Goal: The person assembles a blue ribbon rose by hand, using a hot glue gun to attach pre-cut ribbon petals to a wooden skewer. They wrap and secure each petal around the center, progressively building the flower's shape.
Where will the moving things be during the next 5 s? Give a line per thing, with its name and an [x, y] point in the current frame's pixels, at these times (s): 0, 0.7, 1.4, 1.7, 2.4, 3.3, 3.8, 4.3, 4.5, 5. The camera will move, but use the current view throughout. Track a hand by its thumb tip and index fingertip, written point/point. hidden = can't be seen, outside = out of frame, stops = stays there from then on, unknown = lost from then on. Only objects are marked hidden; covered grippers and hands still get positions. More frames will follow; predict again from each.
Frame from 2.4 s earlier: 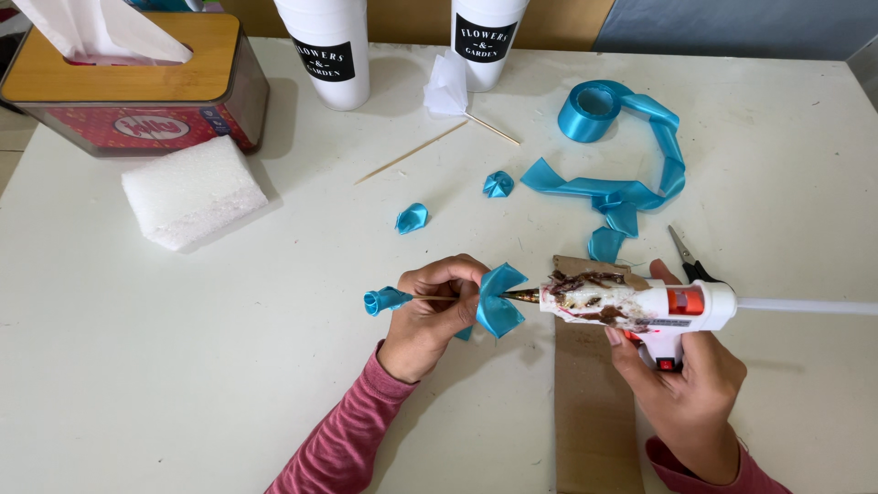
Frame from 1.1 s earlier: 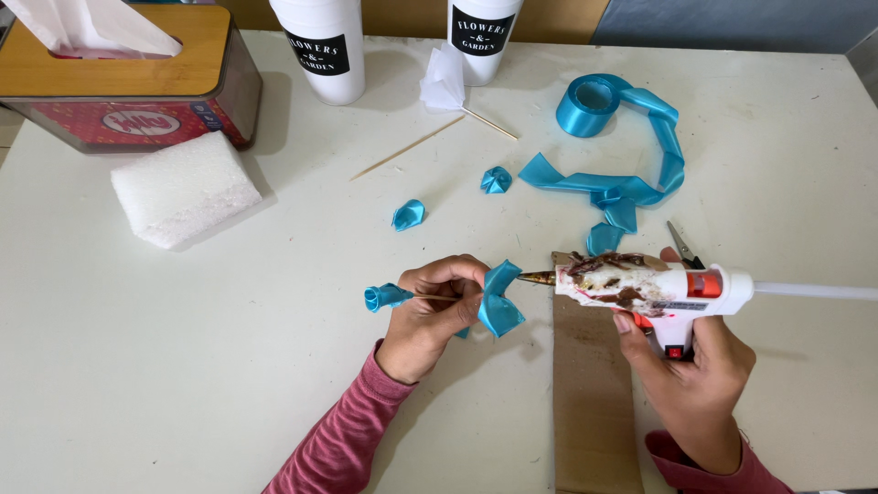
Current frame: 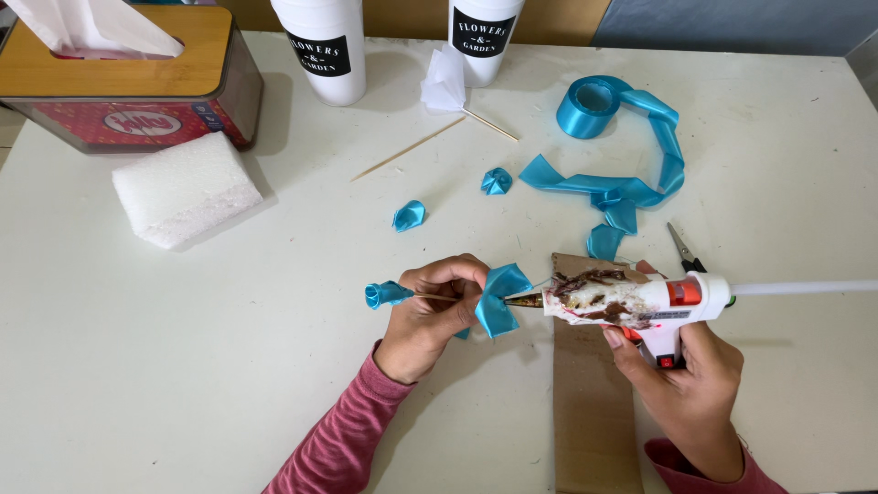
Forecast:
white hot glue gun: [635, 301] [635, 311] [651, 303] [602, 352] [634, 417] stops
blue ribbon rose on a wooden skewer: [388, 294] [384, 293] [381, 293] [365, 287] [421, 306] [423, 288] [412, 283] [492, 298] [518, 321] [507, 312]
blue ribbon petal: [499, 299] [493, 298] [493, 293] [476, 284] [532, 365] [562, 328] [610, 306] [592, 283] [595, 288] [572, 309]
left hand: [493, 297]/[495, 294] [489, 293]/[490, 292] [485, 292]/[486, 291] [470, 294]/[473, 281] [515, 364]/[525, 350] [511, 331]/[507, 289] [444, 290]/[476, 283] [471, 292]/[484, 287] [499, 305]/[507, 296] [499, 310]/[495, 295]
right hand: [613, 337]/[644, 325] [609, 342]/[639, 332] [620, 338]/[653, 303] [612, 393]/[624, 358] [533, 337]/[512, 339] [554, 333]/[550, 321] [593, 327]/[596, 303] [568, 297]/[581, 273] [570, 304]/[584, 282] [548, 317]/[565, 303]

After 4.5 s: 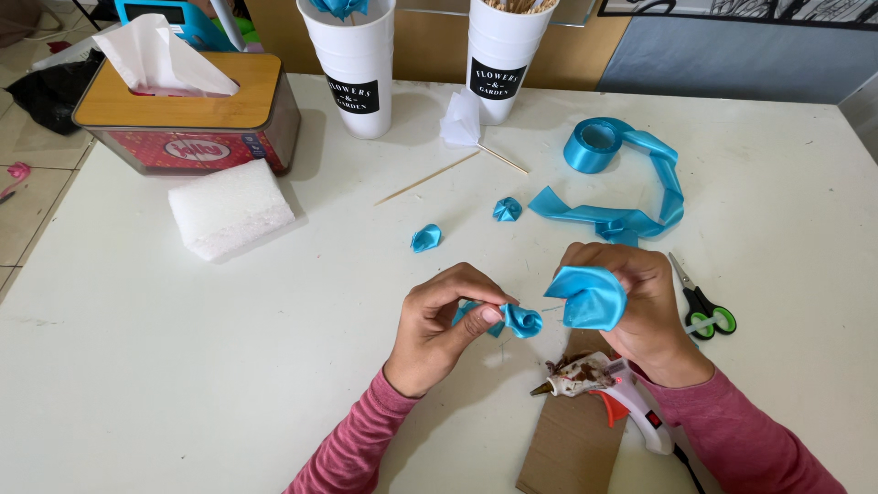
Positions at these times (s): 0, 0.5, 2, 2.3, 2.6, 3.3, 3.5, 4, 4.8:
blue ribbon rose on a wooden skewer: [520, 321] [510, 313] [528, 336] [532, 332] [537, 331] [538, 339] [537, 341] [536, 345] [548, 350]
blue ribbon petal: [589, 296] [568, 314] [548, 334] [548, 328] [551, 331] [551, 340] [550, 341] [548, 349] [558, 355]
left hand: [504, 307]/[510, 299] [504, 311]/[500, 297] [516, 322]/[505, 313] [519, 322]/[509, 313] [519, 324]/[509, 315] [523, 326]/[513, 317] [520, 325]/[511, 315] [524, 327]/[516, 320] [529, 342]/[522, 329]
right hand: [566, 309]/[579, 291] [547, 321]/[562, 309] [529, 333]/[534, 322] [528, 327]/[534, 315] [531, 343]/[528, 306] [522, 342]/[524, 322] [518, 335]/[517, 323] [517, 341]/[521, 327] [555, 358]/[525, 336]

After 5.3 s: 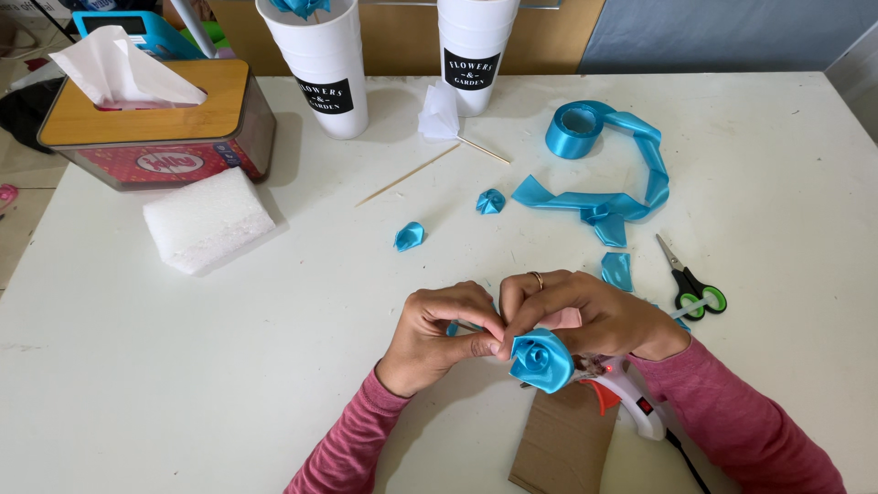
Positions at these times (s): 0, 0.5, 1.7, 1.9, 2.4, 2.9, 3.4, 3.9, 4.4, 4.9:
blue ribbon rose on a wooden skewer: [536, 358] [541, 367] [533, 351] [532, 353] [511, 325] [511, 329] [508, 320] [523, 332] [528, 338] [529, 339]
blue ribbon petal: [547, 361] [549, 373] [542, 353] [542, 354] [520, 329] [522, 332] [520, 325] [533, 339] [536, 345] [538, 345]
left hand: [507, 348]/[503, 335] [511, 354]/[509, 340] [502, 334]/[498, 326] [502, 332]/[497, 326] [495, 319]/[487, 310] [496, 321]/[488, 313] [496, 318]/[486, 310] [500, 328]/[497, 319] stops
right hand: [536, 355]/[506, 354] [533, 365]/[510, 357] [492, 372]/[499, 348] [493, 373]/[498, 346] [529, 318]/[510, 280] [506, 321]/[509, 312] [504, 329]/[500, 287] [556, 337]/[531, 320] [555, 338]/[542, 320] [528, 374]/[537, 318]

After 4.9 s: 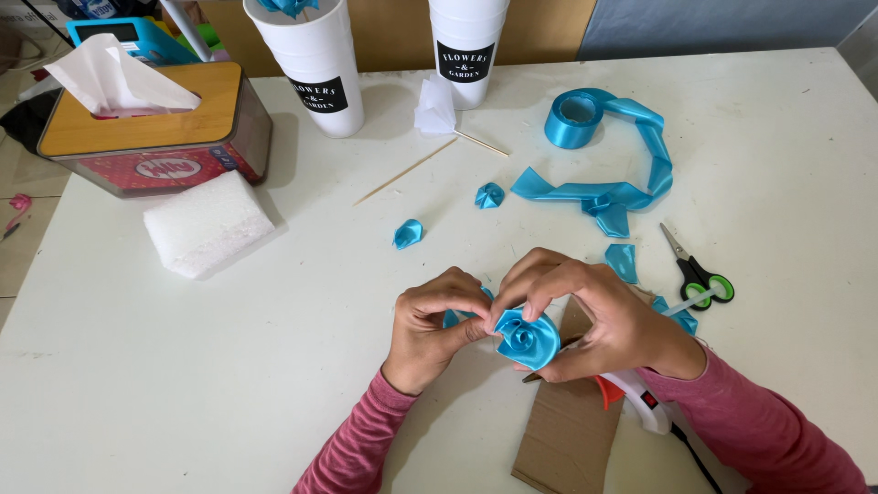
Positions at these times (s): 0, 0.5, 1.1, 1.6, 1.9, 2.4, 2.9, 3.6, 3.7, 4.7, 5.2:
blue ribbon rose on a wooden skewer: [524, 338] [531, 341] [529, 332] [528, 301] [521, 298] [523, 298] [513, 287] [518, 286] [519, 286] [525, 292] [523, 298]
left hand: [498, 325]/[493, 318] [499, 330]/[498, 322] [501, 320]/[496, 314] [499, 310]/[489, 299] [491, 304]/[483, 290] [489, 301]/[486, 295] [472, 297]/[480, 294] [475, 295]/[496, 305] [474, 295]/[497, 307] [480, 313]/[501, 315] [479, 307]/[497, 315]
right hand: [523, 374]/[529, 317] [528, 387]/[525, 307] [501, 362]/[516, 307] [505, 331]/[511, 270] [505, 329]/[509, 266] [510, 331]/[504, 269] [512, 320]/[524, 309] [503, 312]/[528, 273] [500, 311]/[527, 269] [507, 314]/[538, 263] [498, 325]/[532, 260]

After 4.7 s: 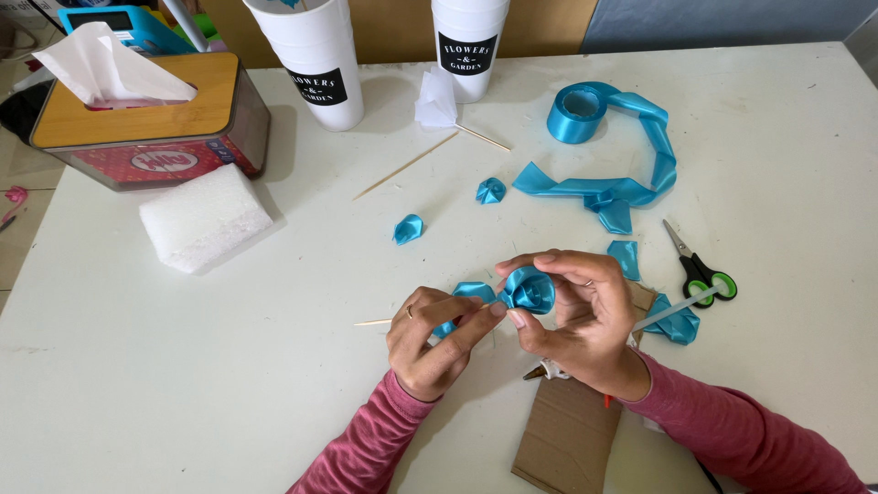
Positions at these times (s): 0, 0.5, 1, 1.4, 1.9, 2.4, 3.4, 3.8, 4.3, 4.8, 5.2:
blue ribbon rose on a wooden skewer: [527, 291] [525, 296] [516, 296] [523, 293] [526, 288] [517, 314] [508, 327] [511, 332] [517, 334] [508, 325] [507, 325]
left hand: [481, 312]/[502, 314] [480, 305]/[498, 314] [477, 301]/[488, 313] [476, 302]/[496, 314] [478, 300]/[495, 305] [483, 290]/[484, 283] [480, 302]/[484, 298] [482, 304]/[487, 303] [482, 300]/[495, 304] [479, 298]/[491, 297] [476, 300]/[490, 296]
right hand: [508, 313]/[541, 261] [500, 324]/[535, 258] [515, 318]/[539, 288] [500, 322]/[532, 242] [504, 311]/[537, 227] [493, 323]/[527, 256] [474, 341]/[469, 317] [478, 355]/[472, 332] [559, 321]/[516, 284] [528, 323]/[514, 301] [529, 321]/[509, 302]

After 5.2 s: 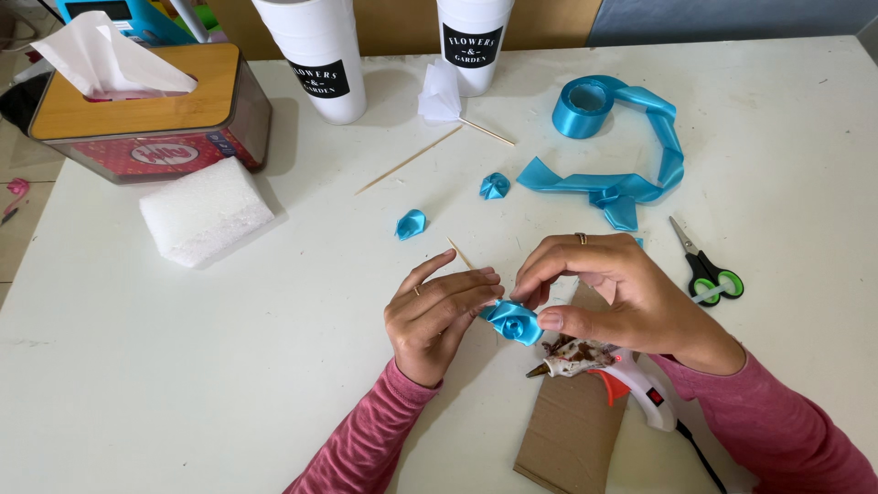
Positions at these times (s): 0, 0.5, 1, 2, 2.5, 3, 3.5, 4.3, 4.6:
blue ribbon rose on a wooden skewer: [513, 322] [523, 328] [533, 336] [531, 340] [527, 340] [526, 342] [527, 336] stops
left hand: [482, 296]/[495, 293] [490, 305]/[500, 303] [500, 312]/[503, 312] [493, 313]/[501, 318] [492, 312]/[500, 311] [498, 316]/[506, 315] [493, 308]/[506, 306] stops
right hand: [536, 319]/[515, 299] [496, 349]/[481, 331] [496, 345]/[501, 350] [489, 347]/[482, 335] [492, 335]/[497, 330] [499, 358]/[496, 342] [507, 335]/[496, 324] [504, 330]/[494, 308] [494, 331]/[493, 317]

